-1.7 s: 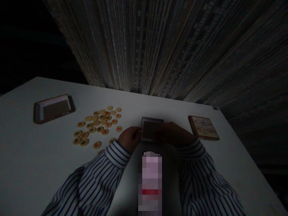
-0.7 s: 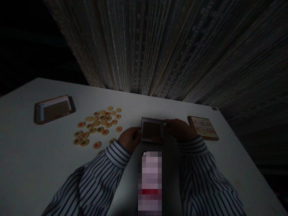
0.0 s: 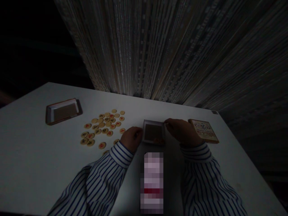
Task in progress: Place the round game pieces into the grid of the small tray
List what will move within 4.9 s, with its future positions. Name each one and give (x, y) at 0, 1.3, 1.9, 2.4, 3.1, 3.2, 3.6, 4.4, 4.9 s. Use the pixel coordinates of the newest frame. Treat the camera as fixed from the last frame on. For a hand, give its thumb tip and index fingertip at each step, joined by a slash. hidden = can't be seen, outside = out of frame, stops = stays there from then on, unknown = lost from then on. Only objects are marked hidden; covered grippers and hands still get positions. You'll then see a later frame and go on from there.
left hand: (140, 132)/(142, 131) (112, 156)/(114, 150) (105, 159)/(107, 154) (104, 160)/(107, 155) (90, 157)/(94, 156) (88, 155)/(92, 154) (81, 145)/(85, 143) (89, 136)/(90, 132) (91, 136)/(90, 133)
right hand: (168, 125)/(165, 123) (169, 138)/(166, 132) (167, 139)/(164, 134) (155, 143)/(152, 141) (136, 142)/(134, 140) (133, 142)/(131, 140) (123, 142)/(121, 139) (117, 143)/(115, 140) (117, 143)/(114, 139)

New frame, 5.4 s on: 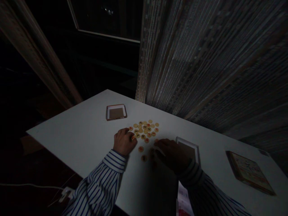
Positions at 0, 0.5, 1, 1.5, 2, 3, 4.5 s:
round wooden game piece with red character: (134, 137) (134, 138) (135, 136) (136, 135) (136, 135) (154, 141) (180, 146)
left hand: (134, 139)/(134, 135) (135, 139)/(134, 135) (135, 137)/(135, 134) (137, 137)/(136, 133) (137, 137)/(137, 133) (155, 144)/(154, 138) (180, 145)/(179, 139)
right hand: (156, 151)/(153, 147) (155, 151)/(153, 146) (156, 151)/(153, 147) (158, 152)/(154, 148) (163, 151)/(160, 146) (175, 154)/(172, 149) (180, 150)/(178, 144)

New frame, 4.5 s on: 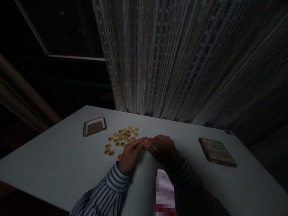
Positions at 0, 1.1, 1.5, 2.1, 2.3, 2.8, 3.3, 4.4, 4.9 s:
round wooden game piece with red character: (147, 143) (155, 140) (158, 142) (163, 143) (162, 145) hidden hidden hidden hidden
left hand: (145, 142)/(147, 138) (152, 138)/(153, 138) (152, 143)/(153, 141) (151, 149)/(154, 145) (152, 150)/(154, 145) stops
right hand: (147, 147)/(147, 142) (154, 142)/(153, 140) (159, 141)/(157, 138) (162, 146)/(161, 146) (162, 149)/(161, 149) (163, 151)/(162, 154) (161, 152)/(159, 154) (160, 154)/(159, 156) unknown

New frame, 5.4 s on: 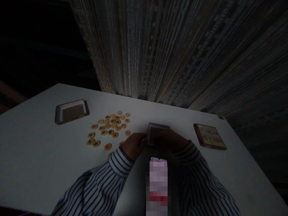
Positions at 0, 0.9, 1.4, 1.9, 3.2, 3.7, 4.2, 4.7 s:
left hand: (145, 140)/(147, 135) (144, 139)/(147, 135) (142, 136)/(145, 135) (142, 136)/(144, 134) (126, 140)/(126, 139) (105, 148)/(108, 141) (85, 146)/(85, 140) (85, 137)/(85, 132)
right hand: (155, 142)/(152, 144) (162, 136)/(159, 135) (162, 133)/(160, 133) (161, 129)/(158, 128) (152, 134)/(148, 132) (140, 139)/(135, 132) (125, 140)/(124, 134) (120, 138)/(117, 133)

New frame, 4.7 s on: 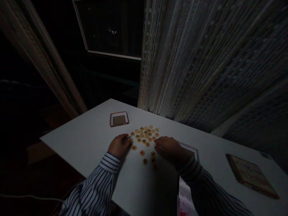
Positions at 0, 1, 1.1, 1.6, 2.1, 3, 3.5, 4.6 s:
round wooden game piece with red character: (132, 134) (133, 133) (133, 133) (133, 133) (133, 131) (135, 130) (142, 134) (165, 145)
left hand: (130, 140)/(129, 136) (134, 133)/(134, 132) (134, 133)/(134, 133) (134, 134)/(134, 133) (133, 132)/(133, 130) (138, 132)/(136, 129) (145, 138)/(142, 132) (169, 146)/(165, 144)
right hand: (157, 147)/(154, 142) (154, 142)/(152, 139) (154, 141)/(152, 139) (156, 142)/(154, 139) (158, 142)/(156, 139) (168, 141)/(166, 137) (173, 144)/(170, 140) (186, 150)/(182, 144)

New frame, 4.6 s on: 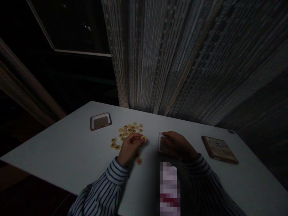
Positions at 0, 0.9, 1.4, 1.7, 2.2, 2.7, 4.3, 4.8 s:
round wooden game piece with red character: (144, 139) (154, 138) (160, 136) (161, 136) hidden hidden hidden hidden
left hand: (146, 139)/(143, 137) (153, 138)/(153, 135) (159, 135)/(159, 134) (159, 137)/(160, 135) (159, 138)/(159, 136) (157, 142)/(159, 140) (157, 148)/(158, 143) (156, 149)/(157, 144)
right hand: (164, 139)/(161, 135) (157, 142)/(155, 137) (161, 139)/(158, 136) (161, 138)/(159, 139) (160, 138)/(160, 139) (164, 143)/(163, 142) (160, 148)/(162, 149) unknown

